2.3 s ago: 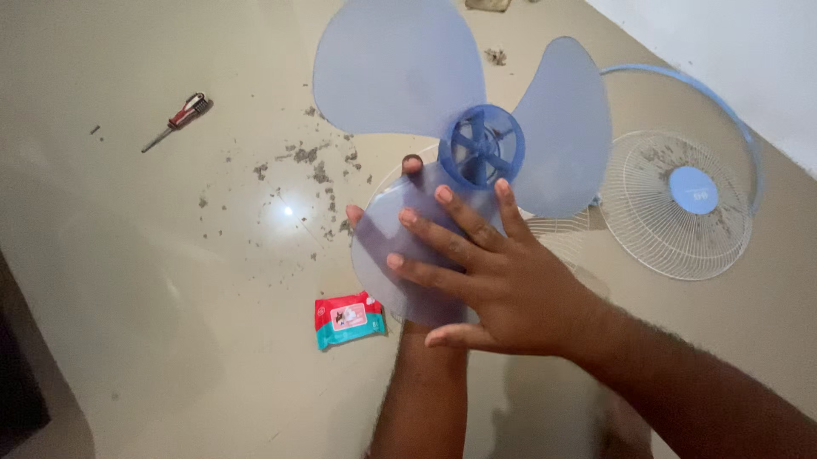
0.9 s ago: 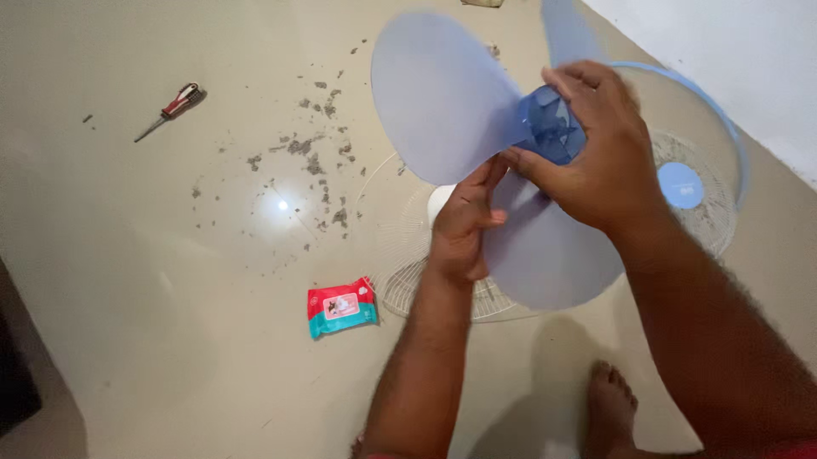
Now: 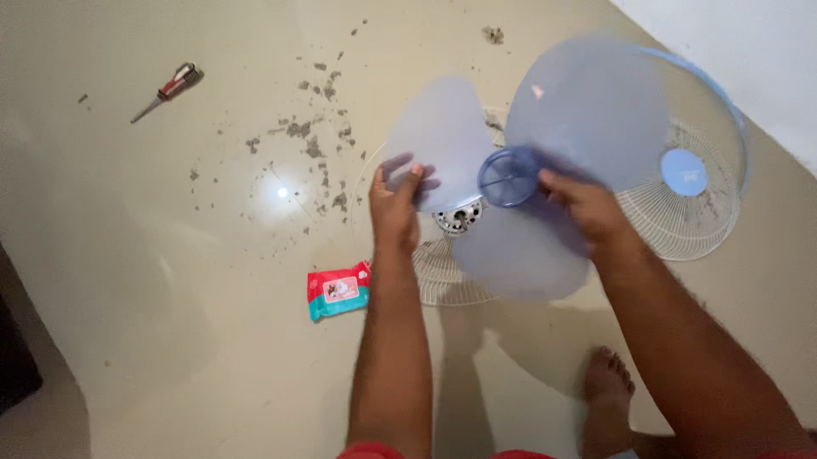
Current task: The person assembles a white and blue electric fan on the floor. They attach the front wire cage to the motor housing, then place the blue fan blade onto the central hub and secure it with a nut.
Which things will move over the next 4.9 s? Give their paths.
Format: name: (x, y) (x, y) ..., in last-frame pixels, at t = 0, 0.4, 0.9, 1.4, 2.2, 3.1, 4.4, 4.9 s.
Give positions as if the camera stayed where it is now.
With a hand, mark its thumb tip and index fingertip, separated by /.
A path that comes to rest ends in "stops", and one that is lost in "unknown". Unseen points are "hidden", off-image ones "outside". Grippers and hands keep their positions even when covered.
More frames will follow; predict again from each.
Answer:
blue three-blade fan propeller: (509, 177) (459, 234) (466, 240) (466, 234) (477, 232) (486, 212) (539, 128) (533, 133)
white fan body with rear wire cage: (460, 210) (460, 210) (460, 210) (460, 210) (460, 210) (472, 173) (458, 168) (459, 172)
left hand: (423, 168)/(409, 154) (389, 212)/(388, 211) (394, 242)/(395, 229) (408, 242)/(413, 226) (386, 162)/(375, 141) (385, 139)/(391, 152) (370, 181)/(379, 184) (371, 171)/(378, 177)
right hand: (546, 173)/(523, 155) (481, 259)/(475, 248) (475, 262)/(499, 235) (448, 254)/(488, 218) (460, 252)/(486, 217) (472, 234)/(499, 196) (561, 101)/(538, 117) (543, 119)/(532, 121)

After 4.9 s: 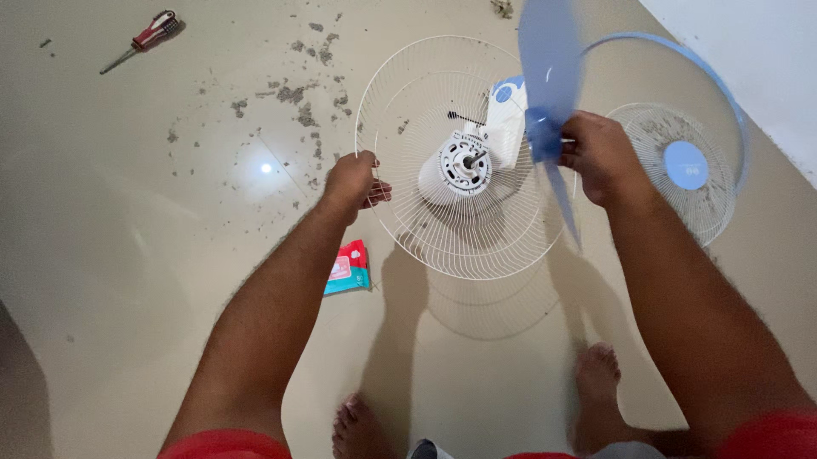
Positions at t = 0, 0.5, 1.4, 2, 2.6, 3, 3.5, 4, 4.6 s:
blue three-blade fan propeller: (548, 134) (505, 154) (504, 156) (494, 168) (492, 164) (493, 162) (487, 170) (483, 174) (479, 181)
left hand: (370, 159)/(376, 165) (400, 163)/(380, 122) (469, 198)/(473, 174) (443, 259)/(430, 216) (384, 192)/(381, 148) (368, 194)/(372, 151) (371, 198)/(378, 154) (373, 200)/(377, 158) (368, 194)/(362, 154)
right hand: (560, 120)/(547, 119) (508, 156)/(516, 130) (501, 176)/(509, 134) (483, 185)/(500, 143) (487, 190)/(508, 150) (480, 182)/(503, 142) (476, 190)/(503, 154) (482, 196)/(500, 159) (471, 196)/(502, 158)

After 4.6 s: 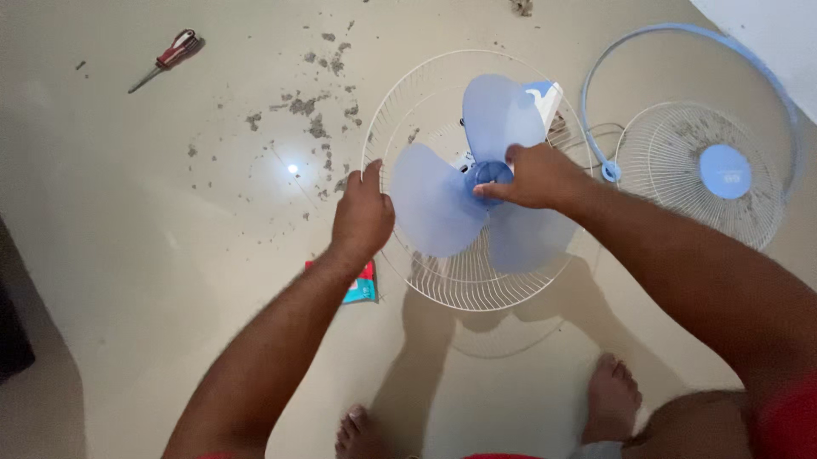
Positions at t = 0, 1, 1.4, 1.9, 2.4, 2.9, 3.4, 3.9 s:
blue three-blade fan propeller: (490, 182) (444, 169) (446, 167) (445, 166) (440, 171) (439, 176) (433, 172) (451, 169)
white fan body with rear wire cage: (470, 177) (431, 168) stops
round blue blade nut: (611, 172) hidden hidden (563, 167) (589, 134) (604, 125) (573, 141) (487, 160)
left hand: (381, 199)/(374, 161) (444, 173)/(440, 166) (447, 170)/(443, 163) (442, 171)/(440, 166) (444, 181)/(440, 171) (450, 201)/(442, 171) (437, 212)/(427, 172) (448, 206)/(442, 173)
right hand: (482, 197)/(513, 158) (559, 163)/(563, 154) (562, 178)/(559, 173) (555, 178)/(559, 163) (587, 117)/(563, 122) (582, 144)/(562, 119) (558, 154)/(539, 129) (494, 165)/(484, 140)

